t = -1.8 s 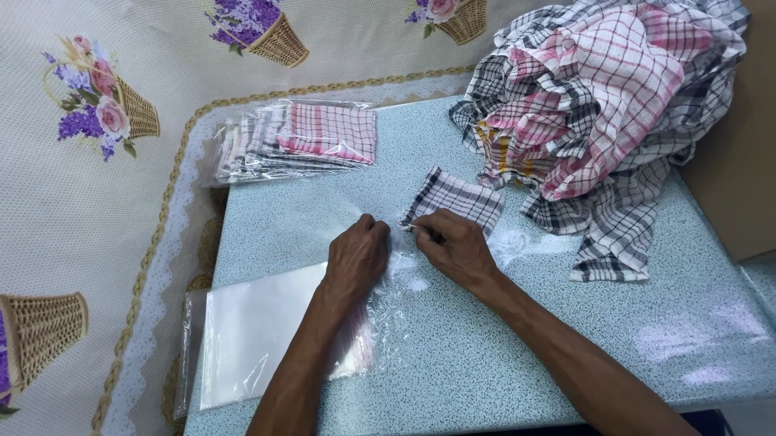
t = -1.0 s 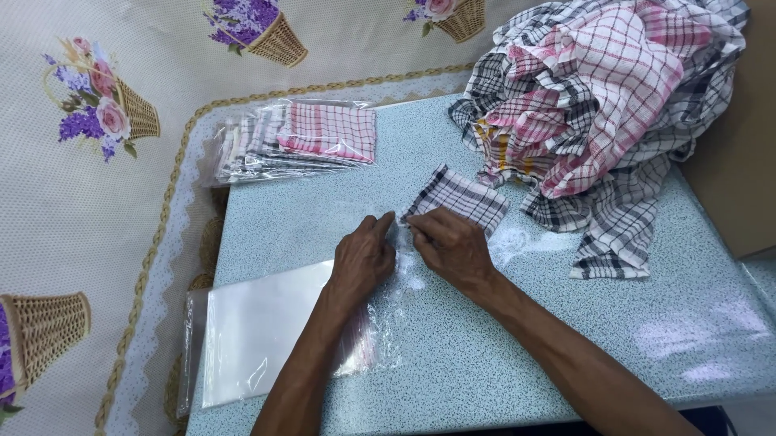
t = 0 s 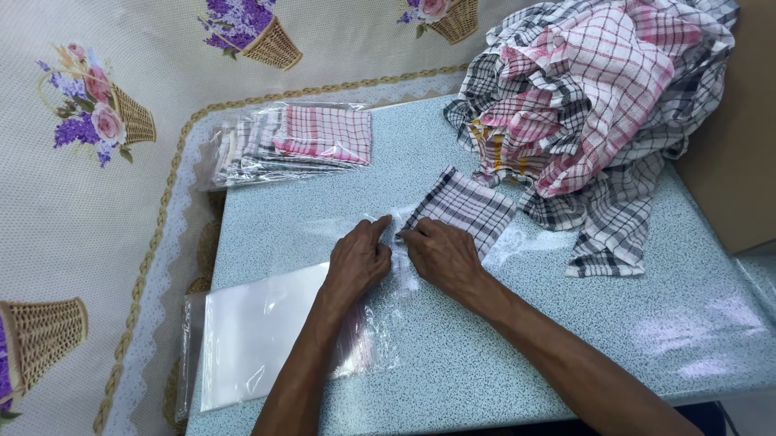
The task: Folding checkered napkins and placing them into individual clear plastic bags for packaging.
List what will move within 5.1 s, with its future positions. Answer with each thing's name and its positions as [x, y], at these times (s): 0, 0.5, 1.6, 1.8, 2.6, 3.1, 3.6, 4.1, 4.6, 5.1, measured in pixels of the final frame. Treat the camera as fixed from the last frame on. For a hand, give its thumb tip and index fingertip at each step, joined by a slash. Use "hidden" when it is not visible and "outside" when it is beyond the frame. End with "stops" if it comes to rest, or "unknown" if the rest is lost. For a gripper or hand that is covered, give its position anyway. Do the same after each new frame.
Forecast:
folded black-and-white checkered napkin: [457, 216] [446, 214] [436, 214] [435, 214] [433, 227] [433, 242] [424, 250] [436, 243] [428, 241] [420, 245]
clear plastic bag: [343, 254] [339, 254] [335, 260] [335, 259] [336, 264] [338, 258] [339, 258] [344, 251] [352, 244] [357, 243]
left hand: [380, 247]/[388, 220] [383, 249]/[383, 208] [389, 248]/[385, 218] [389, 248]/[389, 222] [384, 242]/[380, 222] [352, 217]/[349, 203] [364, 224]/[358, 206] [347, 222]/[333, 203] [356, 223]/[340, 202] [373, 220]/[358, 202]
right hand: [414, 241]/[408, 241] [399, 241]/[388, 236] [439, 259]/[416, 251] [419, 245]/[411, 245] [410, 281]/[402, 278] [409, 273]/[395, 261] [380, 295]/[370, 267] [390, 271]/[385, 241] [399, 270]/[386, 244] [394, 272]/[381, 247]

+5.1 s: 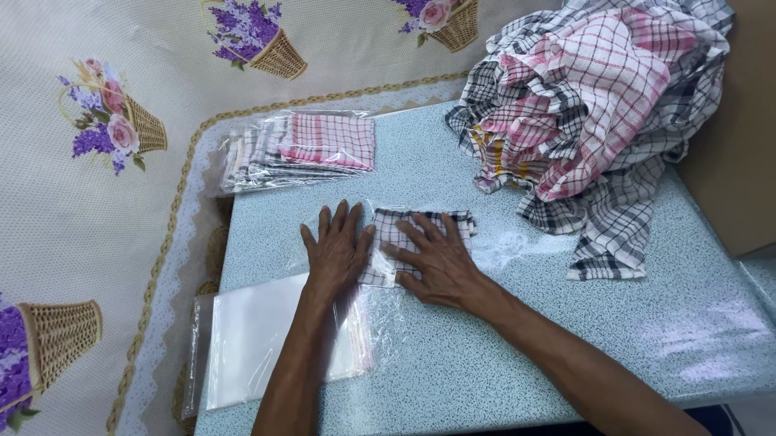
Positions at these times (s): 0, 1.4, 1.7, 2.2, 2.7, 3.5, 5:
folded black-and-white checkered napkin: [421, 249] [409, 248] [405, 247] [413, 244] [410, 243] [399, 245] [391, 242]
clear plastic bag: [359, 248] [368, 246] [370, 244] [393, 239] [392, 238] [387, 243] [383, 239]
left hand: [374, 225]/[360, 208] [357, 223]/[347, 204] [357, 222]/[347, 203] [401, 252]/[396, 240] [399, 249]/[395, 241] [392, 240]/[389, 242] [392, 239]/[392, 238]
right hand: [395, 276]/[383, 251] [411, 272]/[397, 251] [389, 269]/[376, 246] [427, 254]/[407, 237] [415, 265]/[404, 247] [439, 239]/[446, 221] [430, 236]/[436, 212]

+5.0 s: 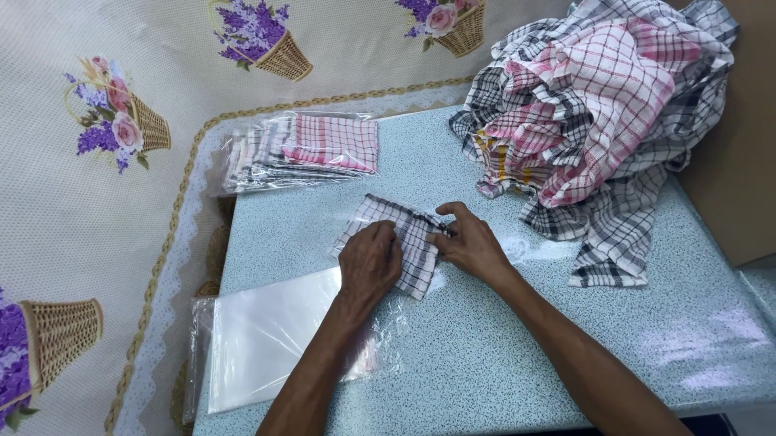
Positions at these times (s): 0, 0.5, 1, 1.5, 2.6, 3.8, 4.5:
folded black-and-white checkered napkin: [393, 245] [386, 242] [401, 246] [396, 240] [387, 230] [372, 221] [393, 230]
clear plastic bag: [386, 242] [381, 241] [392, 243] [384, 237] [380, 231] [368, 221] [390, 230]
left hand: [394, 242]/[394, 241] [393, 237]/[392, 239] [417, 247]/[413, 238] [336, 217]/[329, 202] [391, 266]/[390, 243] [384, 257]/[385, 233] [410, 289]/[411, 281]
right hand: [433, 240]/[439, 216] [428, 241]/[434, 218] [404, 274]/[394, 267] [390, 271]/[374, 248] [384, 266]/[371, 245] [370, 257]/[354, 228] [391, 279]/[380, 236]

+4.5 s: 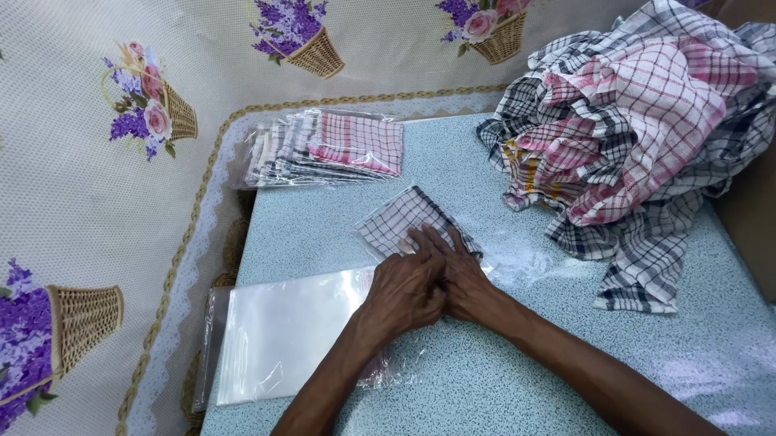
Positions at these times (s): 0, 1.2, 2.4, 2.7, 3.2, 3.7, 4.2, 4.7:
folded black-and-white checkered napkin: [417, 235] [423, 240] [410, 238] [404, 236] [403, 238] [393, 223] [393, 225] [416, 214]
clear plastic bag: [413, 235] [418, 240] [409, 240] [404, 238] [403, 242] [393, 229] [394, 230] [416, 220]
left hand: [430, 297]/[431, 288] [393, 234]/[386, 218] [387, 228]/[376, 213] [407, 238]/[402, 220] [423, 245]/[411, 222] [389, 250]/[403, 210] [400, 234]/[389, 241] [392, 228]/[381, 235]
right hand: [412, 285]/[403, 240] [412, 287]/[422, 244] [416, 295]/[407, 279] [414, 295]/[408, 291] [460, 269]/[442, 225] [442, 267]/[437, 253] [444, 250]/[436, 234] [446, 253]/[443, 228]

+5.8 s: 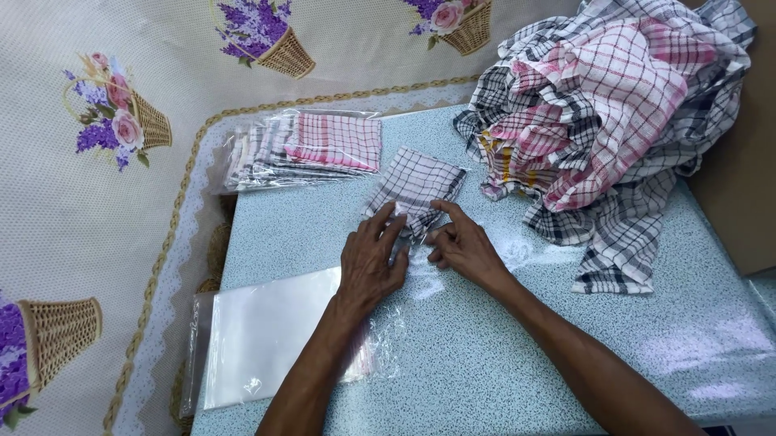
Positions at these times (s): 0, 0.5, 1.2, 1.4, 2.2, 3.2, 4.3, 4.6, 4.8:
folded black-and-white checkered napkin: [415, 196] [414, 194] [409, 197] [410, 197] [410, 202] [417, 230] [426, 225] [430, 213] [431, 221]
clear plastic bag: [412, 201] [411, 199] [407, 202] [408, 202] [407, 205] [417, 230] [426, 225] [430, 213] [431, 221]
left hand: [402, 248]/[404, 219] [404, 236]/[406, 233] [400, 263]/[415, 238] [417, 265]/[414, 238] [415, 256]/[392, 226] [394, 237]/[376, 211] [393, 227]/[379, 198] [402, 235]/[384, 195] [398, 225]/[383, 208]
right hand: [436, 234]/[433, 208] [438, 227]/[435, 205] [439, 226]/[441, 203] [446, 225]/[441, 207] [453, 228]/[433, 208] [421, 244]/[422, 214] [406, 264]/[398, 245] [411, 237]/[413, 223] [402, 262]/[404, 236]

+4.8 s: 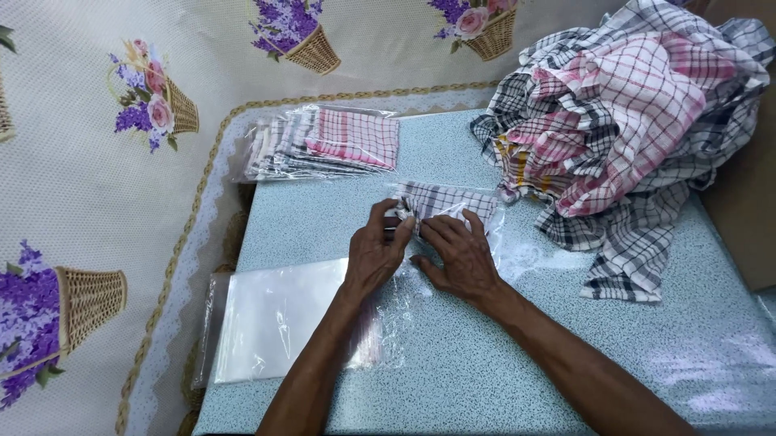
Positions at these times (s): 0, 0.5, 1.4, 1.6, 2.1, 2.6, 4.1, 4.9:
folded black-and-white checkered napkin: [446, 218] [432, 217] [427, 204] [431, 209] [425, 215] [397, 206] [375, 137] [377, 133]
clear plastic bag: [446, 218] [434, 217] [429, 207] [432, 211] [425, 214] [397, 206] [372, 137] [375, 132]
left hand: [415, 219]/[400, 202] [403, 220]/[387, 188] [393, 210]/[359, 159] [392, 213]/[368, 163] [366, 194]/[378, 169] [352, 197]/[343, 176] [355, 160]/[333, 144] [438, 203]/[436, 191]
right hand: [414, 257]/[418, 232] [405, 275]/[414, 227] [467, 210]/[461, 202] [470, 207]/[459, 204] [481, 198]/[468, 188] [466, 211]/[465, 193] [460, 219]/[459, 199] [479, 202]/[476, 199]

